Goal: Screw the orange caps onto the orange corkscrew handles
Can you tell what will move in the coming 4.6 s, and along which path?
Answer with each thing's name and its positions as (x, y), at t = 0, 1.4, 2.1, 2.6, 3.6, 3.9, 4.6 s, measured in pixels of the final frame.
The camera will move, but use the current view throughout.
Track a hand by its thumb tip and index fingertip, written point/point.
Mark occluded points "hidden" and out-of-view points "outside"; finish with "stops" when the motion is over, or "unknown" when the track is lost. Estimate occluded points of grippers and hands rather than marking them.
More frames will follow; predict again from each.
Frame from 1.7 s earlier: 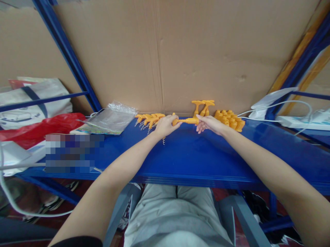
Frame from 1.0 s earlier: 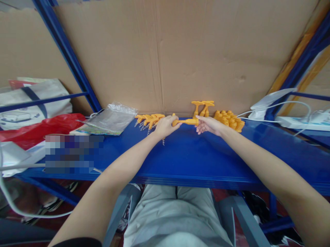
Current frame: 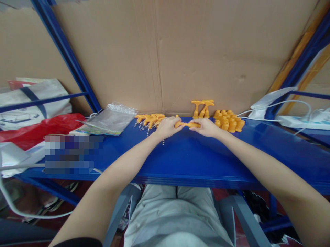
orange T-handle corkscrew: (179, 124) (184, 124) (200, 107) (191, 104) stops
orange cap: (194, 125) (195, 125) (196, 120) (190, 115) stops
left hand: (182, 125)/(180, 122) (184, 126)/(186, 120) (179, 125)/(179, 127) (180, 126)/(179, 128) (179, 126)/(179, 128) (179, 126)/(179, 128) (176, 124)/(176, 127)
right hand: (189, 128)/(187, 125) (190, 127)/(187, 126) (195, 114)/(199, 116) (188, 110)/(190, 114) (192, 109)/(194, 109) (191, 110)/(194, 109) (201, 114)/(200, 112)

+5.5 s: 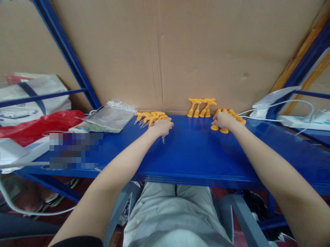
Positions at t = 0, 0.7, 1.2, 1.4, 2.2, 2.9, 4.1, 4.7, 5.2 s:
orange T-handle corkscrew: (165, 129) (166, 131) (175, 136) (177, 137) (176, 134) (177, 125) (177, 120) stops
orange cap: (215, 126) (211, 126) (209, 126) (207, 126) (203, 124) (199, 121) (194, 120) stops
left hand: (165, 131)/(171, 129) (169, 125)/(171, 125) (174, 122)/(171, 122) (180, 130)/(173, 129) (175, 136)/(172, 135) (176, 128)/(175, 125) (175, 123)/(177, 120) stops
right hand: (213, 123)/(213, 123) (209, 123)/(207, 122) (207, 123)/(206, 121) (205, 123)/(204, 120) (201, 128)/(202, 123) (200, 122)/(195, 119) (193, 122)/(188, 118) (191, 124)/(187, 117) (192, 114)/(196, 122)

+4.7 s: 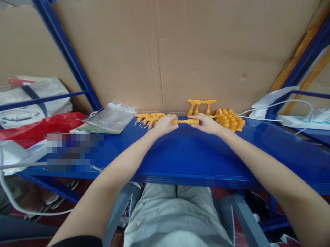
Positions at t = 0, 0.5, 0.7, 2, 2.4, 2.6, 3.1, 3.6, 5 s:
orange T-handle corkscrew: (176, 121) (175, 121) (175, 120) (175, 121) (175, 119) (175, 120) (175, 119) (176, 120) (190, 109)
right hand: (191, 125)/(187, 118) (192, 115)/(196, 122) (194, 113)/(195, 123) (191, 116)/(196, 123) (192, 116)/(193, 121) (192, 119)/(193, 118) (191, 117)/(193, 120) (193, 110)/(194, 124) (192, 117)/(193, 119)

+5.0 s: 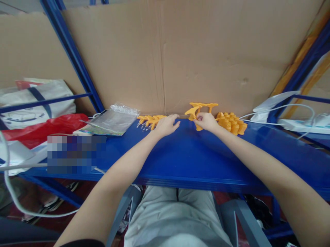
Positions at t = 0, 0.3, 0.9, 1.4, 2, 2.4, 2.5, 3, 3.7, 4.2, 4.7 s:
orange T-handle corkscrew: (193, 112) (189, 108) (186, 106) (181, 125) stops
orange cap: (199, 126) (187, 120) (184, 117) stops
capped orange corkscrew: hidden (212, 120) (212, 120) (212, 120) (211, 120) (209, 120) (210, 116) (207, 108) (206, 107) (207, 109) (207, 116)
capped orange corkscrew: (200, 108) (200, 108) (200, 108) (200, 108) (200, 108) (200, 108) (200, 108) (200, 108) (198, 113) (197, 122) (197, 122)
left hand: (178, 122)/(179, 118) (176, 124)/(174, 128) (177, 125)/(175, 128) (176, 126)/(175, 128) (176, 126)/(175, 128) (176, 126)/(175, 129) (176, 127)/(175, 129) (176, 127)/(175, 129) (176, 127)/(175, 129) (176, 128)/(176, 130) (179, 132)/(180, 130)
right hand: (194, 120)/(195, 121) (186, 114)/(188, 116) (185, 111)/(188, 111) (196, 113)/(195, 112) (211, 120)/(210, 119) (212, 119)/(209, 121) (207, 117)/(206, 121) (202, 117)/(201, 120) (204, 117)/(201, 118) (204, 117)/(199, 116) unknown

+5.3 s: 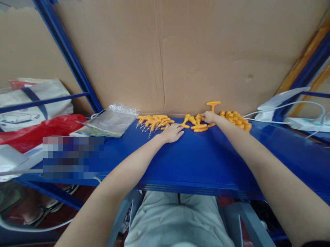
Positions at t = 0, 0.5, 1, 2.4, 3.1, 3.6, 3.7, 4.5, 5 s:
orange T-handle corkscrew: (164, 128) (164, 128) (164, 128) (173, 128) (172, 118) (177, 131) (178, 133) (179, 125) (180, 125)
orange cap: hidden hidden (221, 119) (206, 130) (197, 128) (200, 127) (201, 127) (200, 124) (195, 123)
left hand: (183, 132)/(184, 128) (196, 133)/(204, 131) (195, 129)/(204, 126) (167, 128)/(173, 125) (173, 119)/(172, 111) (175, 131)/(177, 130) (173, 134)/(175, 135) (176, 127)/(176, 124) (178, 127)/(178, 124)
right hand: (203, 119)/(199, 116) (217, 119)/(214, 119) (222, 120)/(220, 119) (201, 135)/(205, 134) (192, 132)/(193, 129) (200, 130)/(198, 127) (202, 129)/(200, 126) (199, 126)/(197, 122) (197, 125)/(192, 120)

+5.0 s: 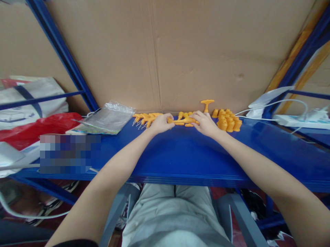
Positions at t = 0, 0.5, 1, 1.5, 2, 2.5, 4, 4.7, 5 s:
left hand: (173, 124)/(173, 122) (172, 125)/(172, 120) (173, 124)/(173, 118) (171, 122)/(172, 118) (171, 123)/(172, 118) (171, 122)/(171, 117) (176, 121)/(172, 117) (175, 122)/(173, 119) (174, 123)/(176, 114)
right hand: (191, 122)/(187, 117) (189, 123)/(186, 116) (191, 114)/(194, 122) (191, 118)/(191, 119) (191, 113)/(194, 122) (191, 123)/(190, 115) (192, 113)/(194, 122) (190, 117)/(192, 121) (192, 115)/(197, 117)

